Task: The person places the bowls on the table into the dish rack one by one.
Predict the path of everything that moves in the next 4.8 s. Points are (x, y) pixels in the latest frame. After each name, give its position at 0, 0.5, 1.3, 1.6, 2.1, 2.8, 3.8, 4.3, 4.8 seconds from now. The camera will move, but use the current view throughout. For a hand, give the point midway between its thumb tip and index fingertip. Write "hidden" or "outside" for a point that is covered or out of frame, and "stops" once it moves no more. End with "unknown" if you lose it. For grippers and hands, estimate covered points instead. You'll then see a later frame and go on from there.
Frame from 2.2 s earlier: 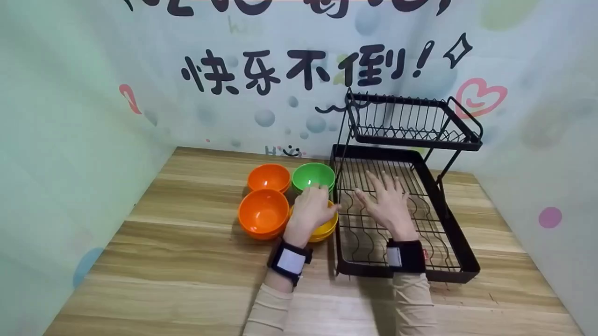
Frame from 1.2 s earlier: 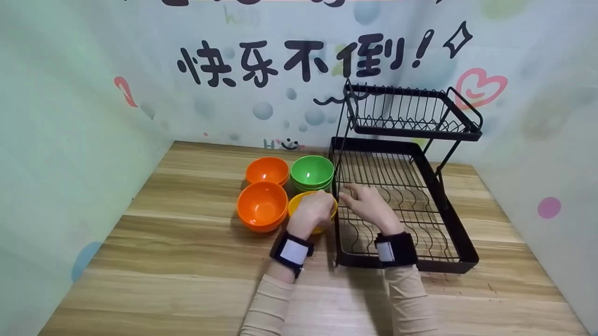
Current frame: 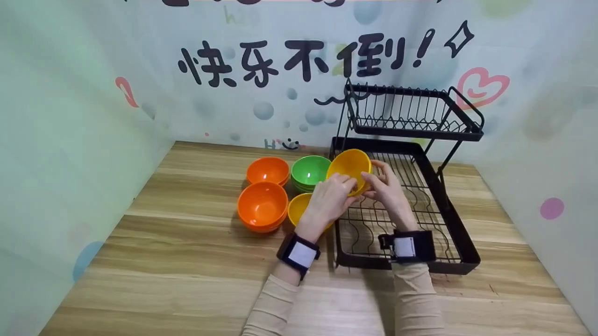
yellow plastic bowl: (349, 173) (368, 167) (372, 171) (372, 173) (371, 177) (364, 182) (361, 184) stops
left hand: (354, 186) (338, 196) stops
right hand: (364, 160) (378, 154) (375, 160) (375, 161) (373, 163) (364, 166) stops

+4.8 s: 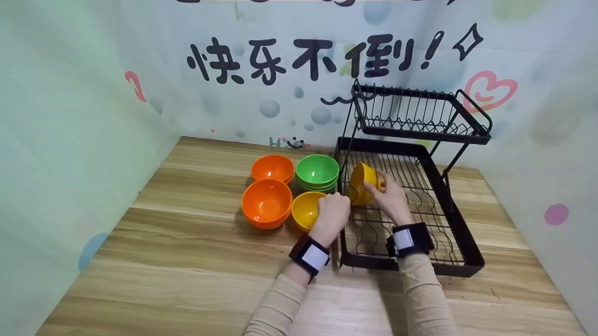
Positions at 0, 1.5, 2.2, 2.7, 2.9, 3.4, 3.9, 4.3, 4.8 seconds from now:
yellow plastic bowl: (310, 212) (311, 212) (324, 197) (338, 185) (345, 184) (350, 182) (360, 179) (368, 177) (385, 169)
left hand: (342, 198) (332, 210) (341, 202) (350, 196) (353, 198) (355, 197) (348, 191) (342, 194) (345, 204)
right hand: (371, 169) (358, 176) (355, 174) (354, 171) (359, 166) (362, 166) (371, 161) (381, 156) (400, 151)

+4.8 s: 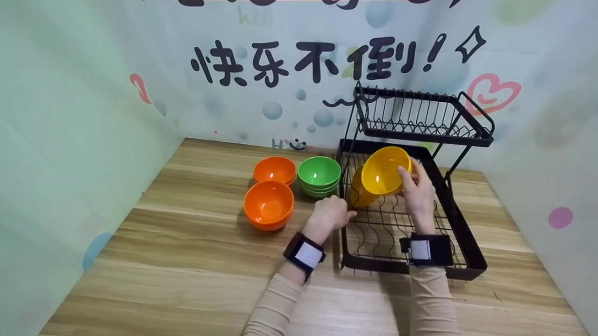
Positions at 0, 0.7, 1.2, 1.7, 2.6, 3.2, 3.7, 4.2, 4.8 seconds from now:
yellow plastic bowl: (387, 171) (400, 169) (404, 169) (400, 172) (396, 178) (391, 184) (386, 185) stops
right hand: (402, 153) (415, 154) (412, 156) (405, 159) (397, 164) (392, 168) (388, 171) stops

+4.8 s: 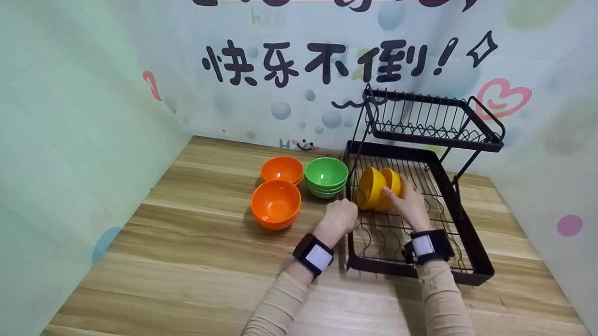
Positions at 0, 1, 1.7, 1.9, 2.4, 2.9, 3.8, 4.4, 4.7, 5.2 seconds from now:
green plastic bowl: (326, 173) (326, 173) (326, 173) (327, 171) (327, 172) (327, 170) (356, 167) (373, 169) (378, 172) (382, 174)
left hand: (351, 211) (351, 196) (332, 179) (330, 181) (330, 181) (332, 178) (355, 180) (368, 186) (371, 190) (374, 190)
right hand: (392, 174) (395, 177) (388, 189) (388, 188) (389, 187) (389, 187) (392, 170) (398, 162) stops

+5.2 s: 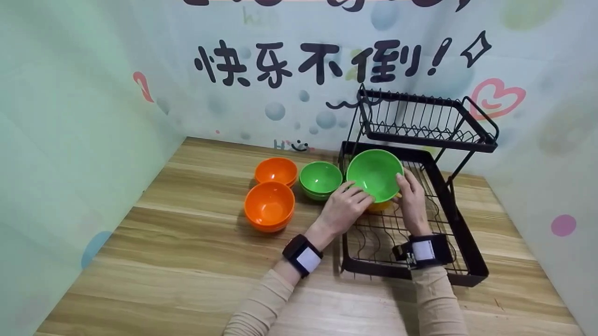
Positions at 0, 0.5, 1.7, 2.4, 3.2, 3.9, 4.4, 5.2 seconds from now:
green plastic bowl: (376, 175) (380, 173) (409, 169) (413, 168) (411, 177) (403, 186) (399, 189) (398, 190)
left hand: (368, 192) (349, 191) (344, 203) stops
right hand: (395, 163) (400, 159) (416, 157) (419, 154) (414, 161) (404, 168) (401, 171) (400, 172)

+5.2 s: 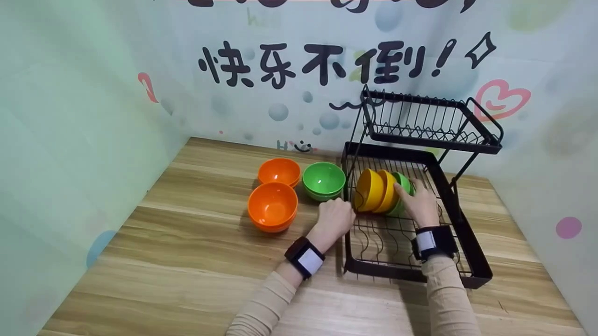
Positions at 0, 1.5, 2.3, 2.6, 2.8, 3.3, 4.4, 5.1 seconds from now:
green plastic bowl: (324, 178) (324, 178) (324, 177) (324, 178) (325, 178) (326, 176) (363, 181) (380, 186)
left hand: (346, 205) (344, 179) (331, 187) (332, 186) (332, 184) (333, 181) (362, 195) (376, 201)
right hand: (403, 173) (392, 175) (386, 184) (386, 184) (387, 183) (389, 175) (390, 164) (393, 170)

